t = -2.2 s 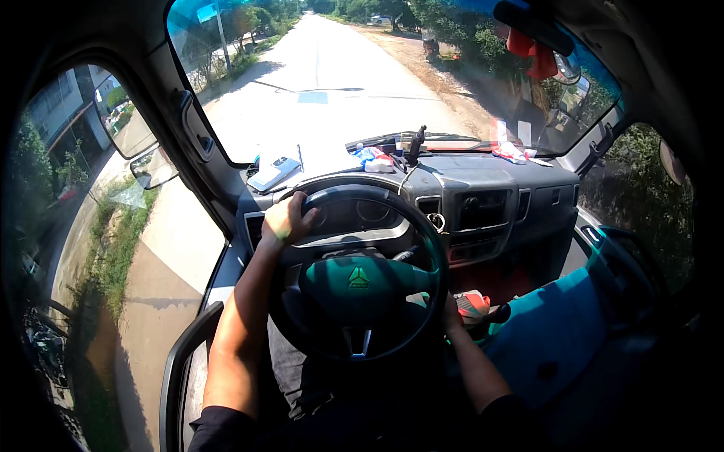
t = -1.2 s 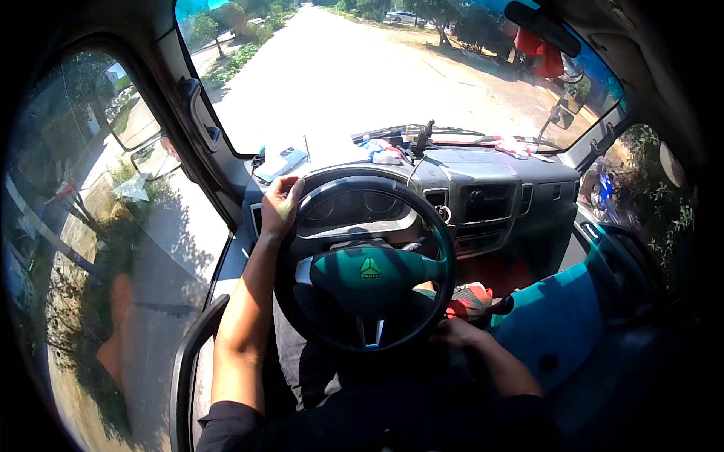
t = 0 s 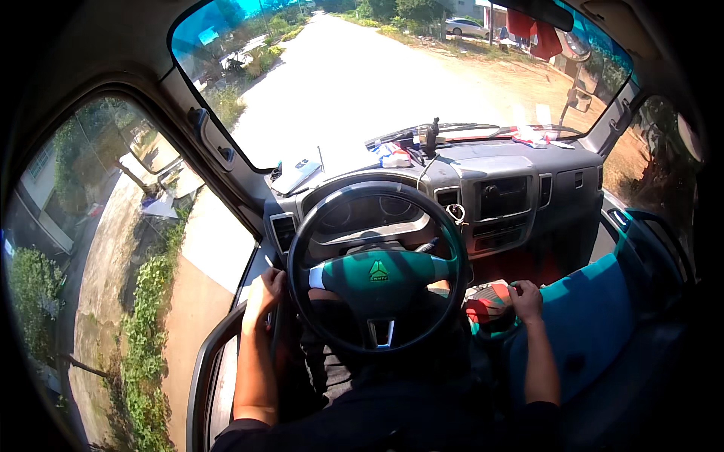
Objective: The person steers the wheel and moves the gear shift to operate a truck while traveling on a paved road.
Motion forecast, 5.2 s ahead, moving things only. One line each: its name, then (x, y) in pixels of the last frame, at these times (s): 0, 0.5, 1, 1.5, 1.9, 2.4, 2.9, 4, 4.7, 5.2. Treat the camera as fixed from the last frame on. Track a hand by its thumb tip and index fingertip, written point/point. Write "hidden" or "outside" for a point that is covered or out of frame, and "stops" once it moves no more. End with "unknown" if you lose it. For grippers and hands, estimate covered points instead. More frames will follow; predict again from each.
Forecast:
gear shift lever with black knob: (516, 298) (518, 299) (522, 293) (524, 275) (523, 272) (522, 277) (521, 273) (519, 274) stops
left hand: (284, 274)/(283, 277) (313, 216)/(311, 225) (307, 221)/(306, 231) (305, 227)/(305, 237) (305, 226)/(303, 236) (307, 222)/(307, 231) (310, 222)/(308, 231) (310, 220)/(307, 227) (324, 206)/(317, 213) (324, 206)/(318, 213)
right hand: (511, 289)/(515, 286) (513, 301)/(518, 291) (519, 275)/(522, 271) (519, 256)/(524, 251) (517, 251)/(519, 257) (517, 252)/(519, 257) (518, 252)/(520, 256) (509, 261)/(514, 262) (501, 261)/(507, 260) (502, 260)/(508, 259)

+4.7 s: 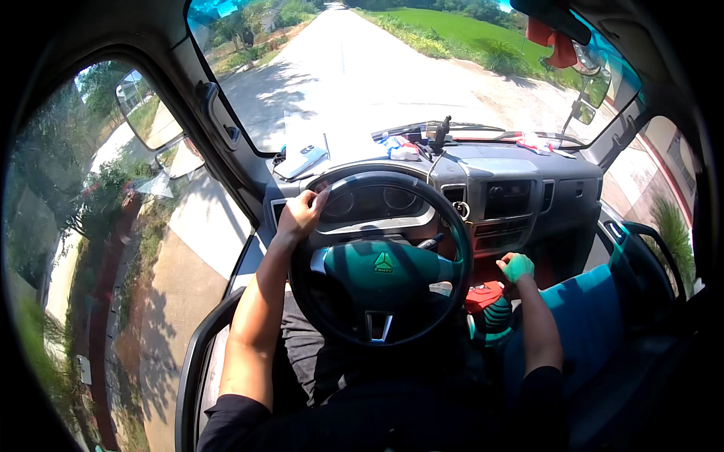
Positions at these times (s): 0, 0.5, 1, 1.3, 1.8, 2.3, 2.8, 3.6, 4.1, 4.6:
left hand: (327, 193)/(318, 200) (327, 193)/(319, 201) (324, 198)/(317, 206) (322, 198)/(315, 210) (319, 201)/(312, 211) stops
right hand: (498, 263)/(504, 262) (499, 261)/(505, 261) (498, 269)/(504, 267) (499, 274)/(508, 270) (508, 291)/(510, 281) (506, 289)/(509, 277) (508, 276)/(510, 277) stops

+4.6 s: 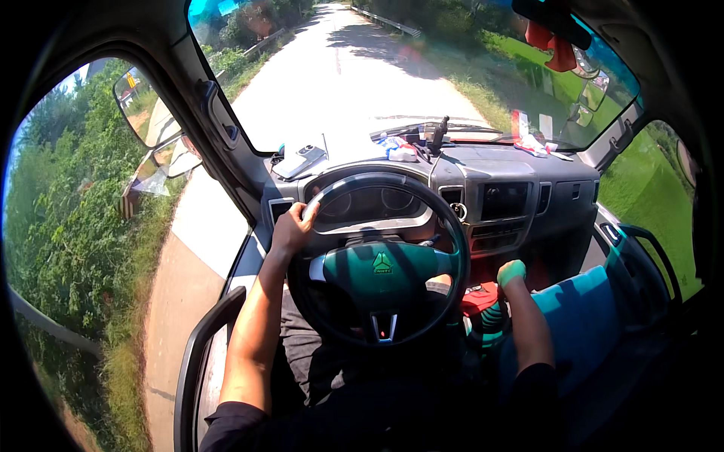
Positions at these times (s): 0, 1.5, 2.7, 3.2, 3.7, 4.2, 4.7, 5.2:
left hand: (316, 204)/(307, 212) (320, 208)/(311, 213) (313, 229)/(300, 228) (317, 227)/(304, 221) (315, 228)/(308, 223) (307, 237)/(302, 233) (301, 247)/(298, 241) (302, 243)/(300, 240)

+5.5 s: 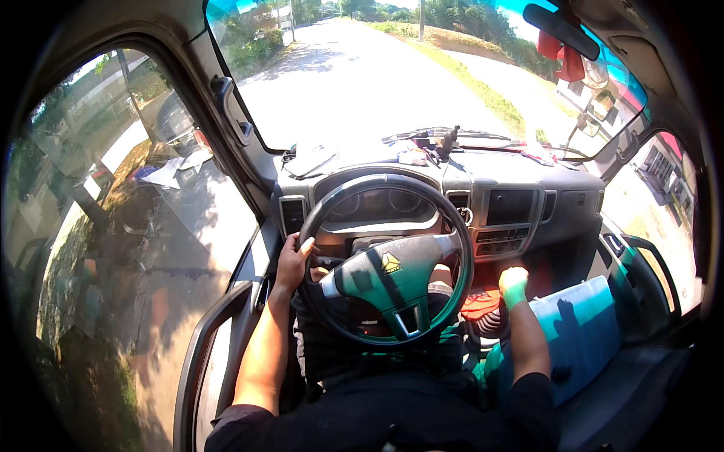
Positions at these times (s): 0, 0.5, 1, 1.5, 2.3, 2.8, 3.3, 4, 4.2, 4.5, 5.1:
gear shift lever with black knob: (508, 287) (510, 287) (508, 288) (507, 287) (505, 281) (526, 285) stops
left hand: (311, 238)/(310, 237) (316, 236)/(314, 234) (318, 226)/(315, 226) (328, 219)/(317, 223) (357, 196)/(339, 190) (331, 211)/(321, 202) (332, 215)/(324, 200) (321, 231)/(309, 216) (323, 229)/(313, 215) (319, 243)/(306, 230) (316, 254)/(300, 240)
right hand: (506, 281)/(507, 283) (507, 280)/(509, 282) (506, 280)/(506, 283) (506, 278)/(506, 281) (494, 259)/(498, 262) (432, 230)/(449, 196) (424, 219)/(431, 183) (411, 208)/(410, 176) (415, 210)/(413, 178) (406, 201)/(400, 173) (402, 193)/(397, 172)

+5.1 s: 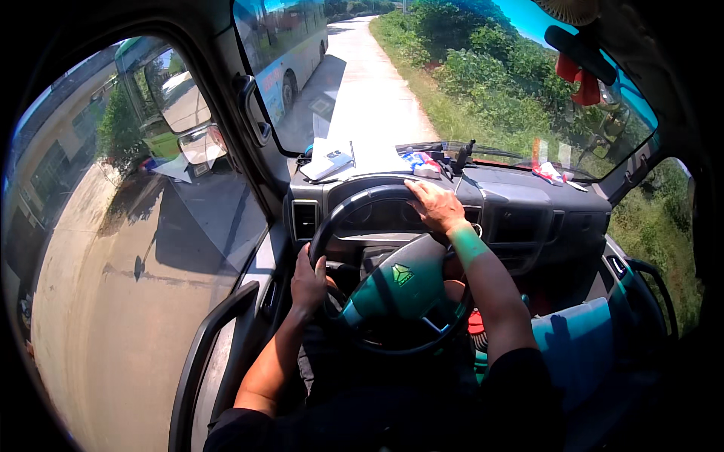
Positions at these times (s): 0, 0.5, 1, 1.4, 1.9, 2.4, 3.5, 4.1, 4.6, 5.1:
left hand: (323, 258)/(308, 244) (325, 253)/(312, 238) (331, 245)/(315, 224) (328, 249)/(312, 226) (332, 225)/(320, 212) (366, 198)/(350, 193) (388, 196)/(363, 190) (352, 211)/(335, 202) (324, 233)/(317, 233) (321, 240)/(314, 237)
right hand: (412, 205)/(409, 183) (419, 207)/(416, 185) (436, 211)/(440, 196) (459, 233)/(459, 218) (470, 280)/(474, 268) (475, 260)/(478, 250) (464, 277)/(467, 270) (469, 278)/(479, 265) (467, 283)/(480, 267) (468, 277)/(479, 260)

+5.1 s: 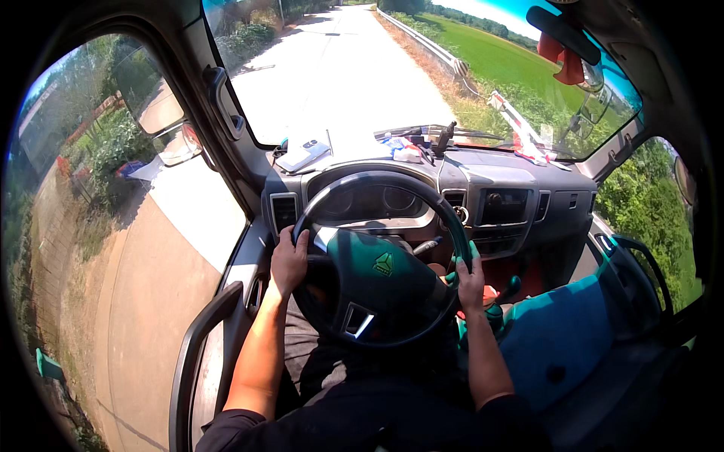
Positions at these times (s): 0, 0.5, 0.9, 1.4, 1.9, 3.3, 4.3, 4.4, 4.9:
left hand: (303, 230)/(295, 228) (295, 245)/(287, 238) (294, 238)/(290, 232) (296, 239)/(291, 233) (291, 222)/(291, 221) (315, 211)/(303, 206) stops

